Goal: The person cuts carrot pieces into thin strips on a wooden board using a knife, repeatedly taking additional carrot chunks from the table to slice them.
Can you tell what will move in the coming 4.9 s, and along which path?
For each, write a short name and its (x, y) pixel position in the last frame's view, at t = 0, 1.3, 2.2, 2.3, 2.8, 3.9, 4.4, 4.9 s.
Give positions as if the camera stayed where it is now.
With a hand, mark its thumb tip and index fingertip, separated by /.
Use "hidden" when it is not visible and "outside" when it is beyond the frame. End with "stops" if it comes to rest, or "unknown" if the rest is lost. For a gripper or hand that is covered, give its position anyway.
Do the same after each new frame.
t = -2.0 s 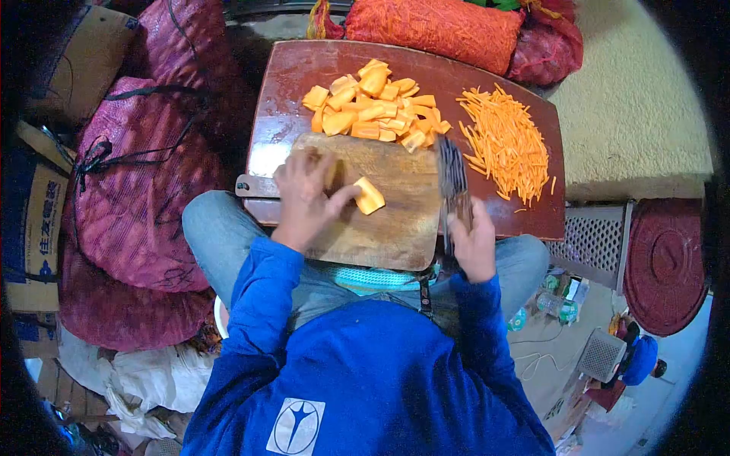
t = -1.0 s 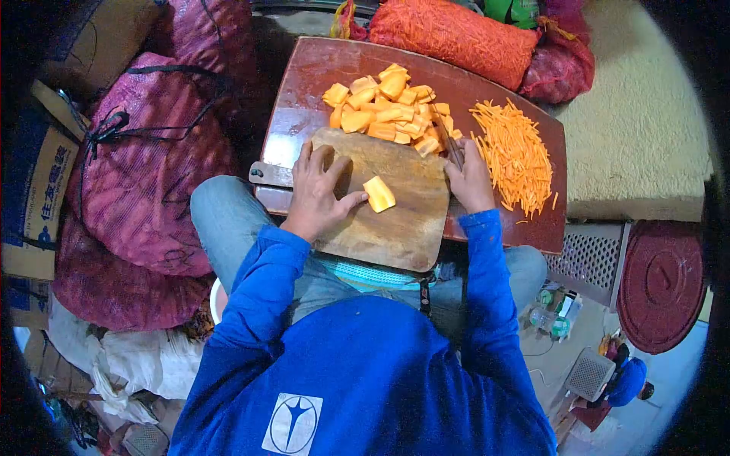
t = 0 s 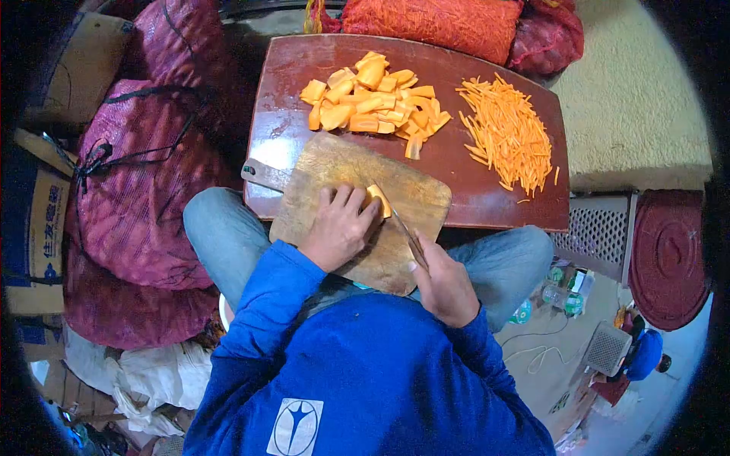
cleaver knife with wooden handle: (403, 228) (379, 202) (385, 223) (386, 220) (376, 210) (381, 224) (363, 199) (383, 225)
right hand: (412, 266)/(420, 230) (389, 236)/(391, 210) (394, 258)/(398, 237) (397, 254)/(401, 235) (390, 246)/(393, 226) (391, 255)/(398, 238) (379, 232)/(384, 220) (396, 262)/(403, 248)

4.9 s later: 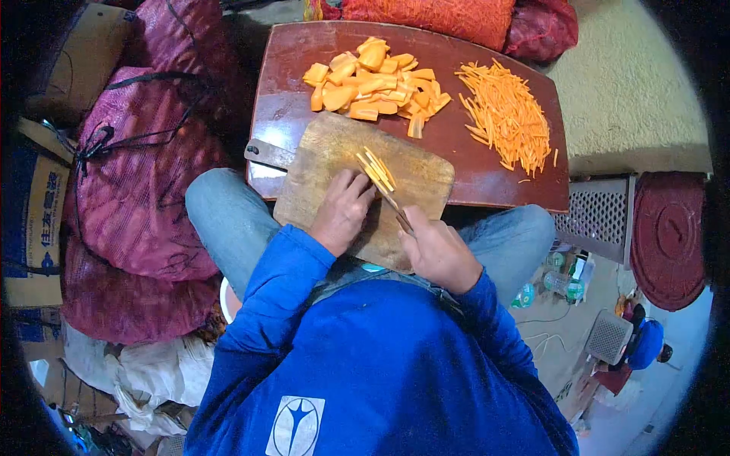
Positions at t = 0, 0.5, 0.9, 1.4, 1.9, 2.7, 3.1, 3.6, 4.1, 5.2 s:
cleaver knife with wooden handle: (389, 198) (386, 198) (380, 194) (391, 187) (390, 189) (410, 208) (412, 210) (380, 194) (382, 191) (389, 202)
right hand: (403, 236)/(410, 222) (395, 225)/(403, 209) (394, 225)/(400, 208) (403, 220)/(408, 211) (404, 221)/(405, 212) (423, 242)/(419, 217) (424, 244)/(423, 211) (397, 229)/(397, 201) (395, 220)/(397, 192) (402, 234)/(402, 202)

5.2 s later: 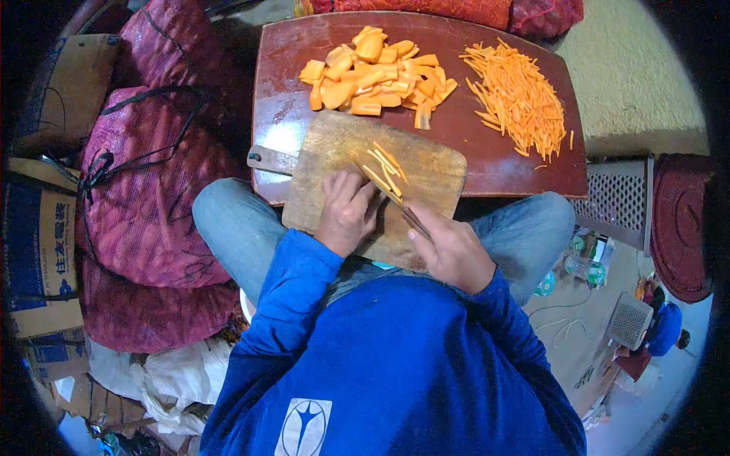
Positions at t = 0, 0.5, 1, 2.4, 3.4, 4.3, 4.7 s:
cleaver knife with wooden handle: (397, 203) (405, 209) (398, 206) (385, 195) (424, 206) (419, 198) (408, 212)
left hand: (375, 202)/(376, 188) (372, 198)/(374, 184) (369, 204)/(372, 185) (364, 211)/(371, 189) (358, 188)/(373, 168) (360, 194)/(375, 180) (360, 201)/(371, 186)
right hand: (412, 236)/(411, 202) (421, 244)/(421, 212) (415, 244)/(416, 212) (398, 226)/(397, 198) (437, 237)/(435, 214) (434, 227)/(430, 207) (425, 242)/(421, 220)

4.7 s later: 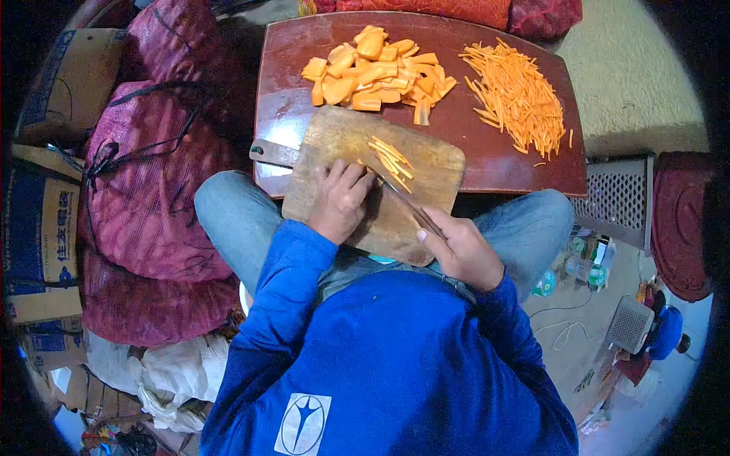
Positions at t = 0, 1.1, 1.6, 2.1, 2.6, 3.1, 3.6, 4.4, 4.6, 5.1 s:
cleaver knife with wooden handle: (406, 203) (419, 209) (406, 200) (397, 188) (383, 189) (411, 205) (391, 197) (410, 198) (419, 201) (422, 200)
carrot piece: (367, 171) (374, 175) (373, 170) (367, 169) (372, 170) (370, 172) (369, 171) (372, 176) (377, 175) (349, 156)
left hand: (359, 194)/(370, 178) (356, 176)/(364, 164) (351, 180)/(355, 168) (347, 179)/(345, 171) (342, 185)/(346, 173) (352, 184)/(353, 171) (349, 185)/(348, 177) (350, 184)/(350, 169) (365, 188)/(366, 176) (335, 167)/(334, 162)
right hand: (422, 233)/(419, 212) (431, 237)/(427, 218) (420, 231)/(417, 207) (409, 224)/(409, 200) (398, 219)/(395, 201) (419, 237)/(418, 215) (406, 234)/(403, 211) (424, 233)/(421, 217) (431, 233)/(428, 218) (433, 236)/(431, 218)

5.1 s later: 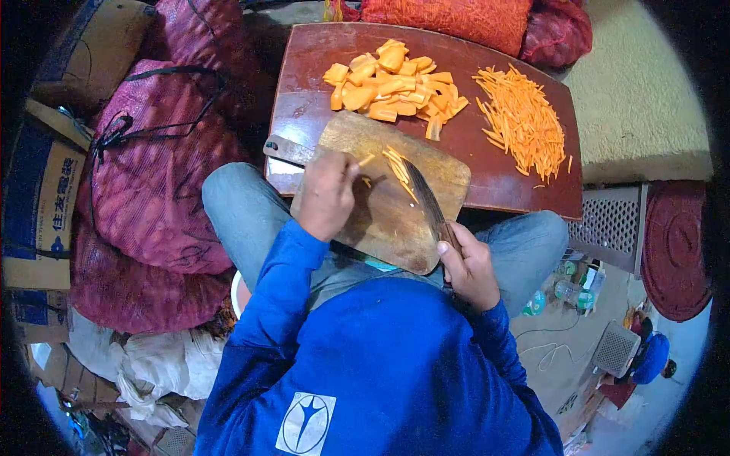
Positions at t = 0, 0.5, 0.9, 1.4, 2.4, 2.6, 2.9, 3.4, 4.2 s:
cleaver knife with wooden handle: (431, 209) (420, 220) (392, 210) (400, 203) (480, 171) (465, 182) (460, 192) (455, 187) (428, 195)
carrot piece: hidden hidden hidden hidden hidden hidden hidden (398, 87) (396, 192)
left hand: (350, 170)/(349, 164) (333, 167)/(330, 149) (332, 169)/(329, 156) (342, 165)/(339, 157) (366, 171)/(362, 162) (400, 150)/(396, 141) (409, 106)/(413, 84) (409, 97)/(400, 78) (382, 206)/(397, 186)
right hand: (439, 244)/(437, 226) (429, 254)/(429, 233) (411, 241)/(408, 230) (412, 233)/(410, 213) (490, 187)/(481, 181) (480, 194)/(469, 195) (476, 197)/(468, 200) (469, 194)/(467, 190) (444, 225)/(440, 206)

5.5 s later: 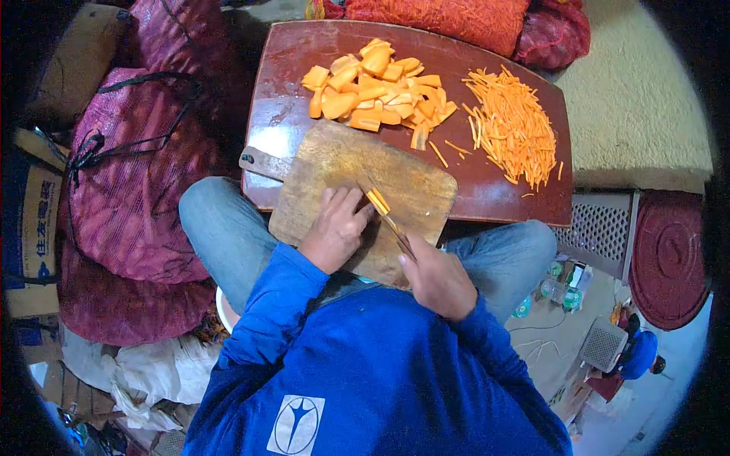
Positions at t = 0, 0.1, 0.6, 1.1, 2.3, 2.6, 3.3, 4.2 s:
cleaver knife with wooden handle: (389, 221) (379, 212) (378, 212) (373, 209) (370, 218) (372, 221) (392, 213) (465, 181)
left hand: (359, 225)/(371, 205) (359, 226)/(371, 205) (354, 227)/(366, 206) (355, 222)/(364, 206) (351, 221)/(356, 207) (347, 222)/(352, 208) (336, 217)/(343, 202) (338, 201)/(333, 196)
right hand: (403, 260)/(404, 240) (396, 248)/(399, 228) (393, 246)/(398, 226) (389, 247)/(391, 223) (386, 249)/(390, 223) (386, 251)/(391, 225) (403, 251)/(403, 232) (482, 200)/(478, 187)

